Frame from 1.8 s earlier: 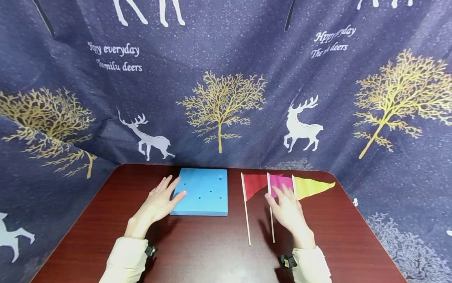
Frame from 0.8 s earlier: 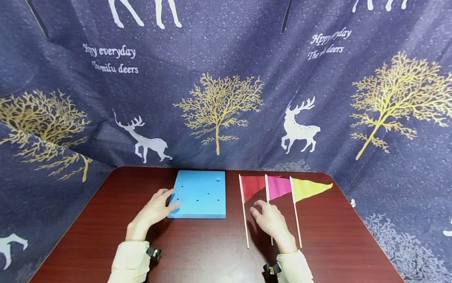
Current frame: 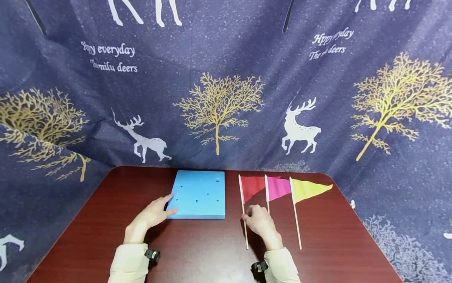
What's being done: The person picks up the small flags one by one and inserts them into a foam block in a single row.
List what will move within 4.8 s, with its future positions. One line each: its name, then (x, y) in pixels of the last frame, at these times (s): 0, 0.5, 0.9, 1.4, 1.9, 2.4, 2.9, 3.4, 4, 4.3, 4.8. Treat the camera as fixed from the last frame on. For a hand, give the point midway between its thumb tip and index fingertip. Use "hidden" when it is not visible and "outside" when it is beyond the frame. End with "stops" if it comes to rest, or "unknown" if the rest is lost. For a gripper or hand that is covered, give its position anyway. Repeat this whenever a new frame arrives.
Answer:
red flag on a wooden stick: (249, 188) (243, 187) (241, 188) (241, 185) (248, 175) (250, 164) (247, 164) (246, 164) (236, 158) (229, 155) (220, 149)
right hand: (243, 218) (243, 220) (241, 223) (243, 223) (244, 214) (236, 205) (228, 202) (221, 200) (209, 191) (203, 186) (195, 183)

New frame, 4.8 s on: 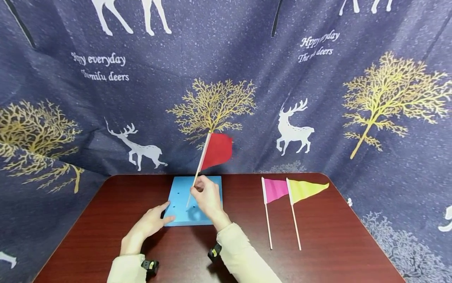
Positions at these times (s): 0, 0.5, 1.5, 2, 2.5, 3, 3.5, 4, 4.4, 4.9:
red flag on a wooden stick: (215, 153) (202, 156) (192, 158) (187, 162) (185, 162) (184, 161) (180, 157) stops
right hand: (191, 188) (182, 188) (175, 191) (172, 194) (172, 194) (172, 194) (170, 192) (170, 192) (172, 193) (196, 202)

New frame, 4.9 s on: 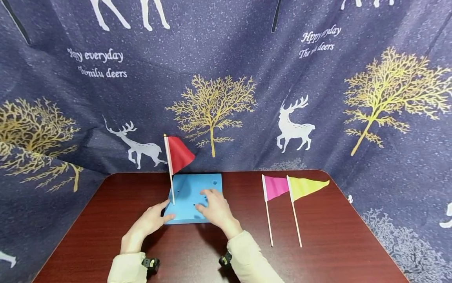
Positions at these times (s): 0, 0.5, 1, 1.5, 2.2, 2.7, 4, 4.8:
pink flag on a wooden stick: (273, 187) (273, 187) (273, 187) (273, 187) (273, 188) (275, 188) (266, 163) (255, 147)
right hand: (196, 200) (224, 202) (248, 206) (265, 213) (269, 215) (267, 218) (256, 197) (236, 184)

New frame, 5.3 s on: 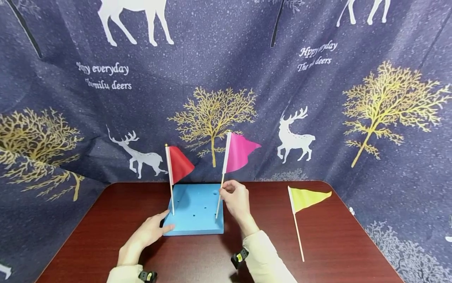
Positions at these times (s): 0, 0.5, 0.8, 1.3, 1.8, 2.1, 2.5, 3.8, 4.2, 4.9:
pink flag on a wooden stick: (237, 153) (221, 150) (217, 151) (212, 155) (205, 161) stops
right hand: (219, 189) (204, 187) (200, 187) (195, 191) (192, 194) (192, 195) (193, 196) (216, 199) (241, 207) (283, 216)

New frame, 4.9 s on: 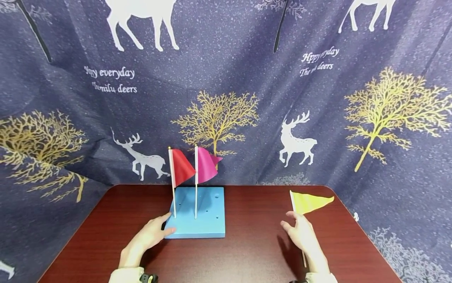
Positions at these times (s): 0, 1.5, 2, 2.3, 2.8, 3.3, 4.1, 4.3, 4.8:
yellow flag on a wooden stick: (306, 203) (310, 209) (307, 200) (307, 192) (304, 178) (294, 169) (255, 162) (246, 158) (236, 162)
right hand: (284, 219) (302, 247) (301, 239) (301, 236) (290, 226) (276, 221) (239, 217) (230, 210) (221, 200)

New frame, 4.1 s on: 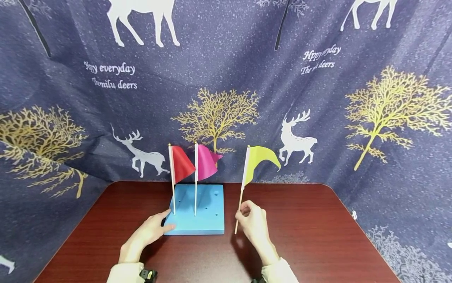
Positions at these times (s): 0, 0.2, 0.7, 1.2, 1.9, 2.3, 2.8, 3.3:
yellow flag on a wooden stick: (255, 160) (246, 156) (236, 160) (235, 159) (229, 164) stops
right hand: (239, 214) (230, 207) (220, 197) (218, 196) (217, 201) stops

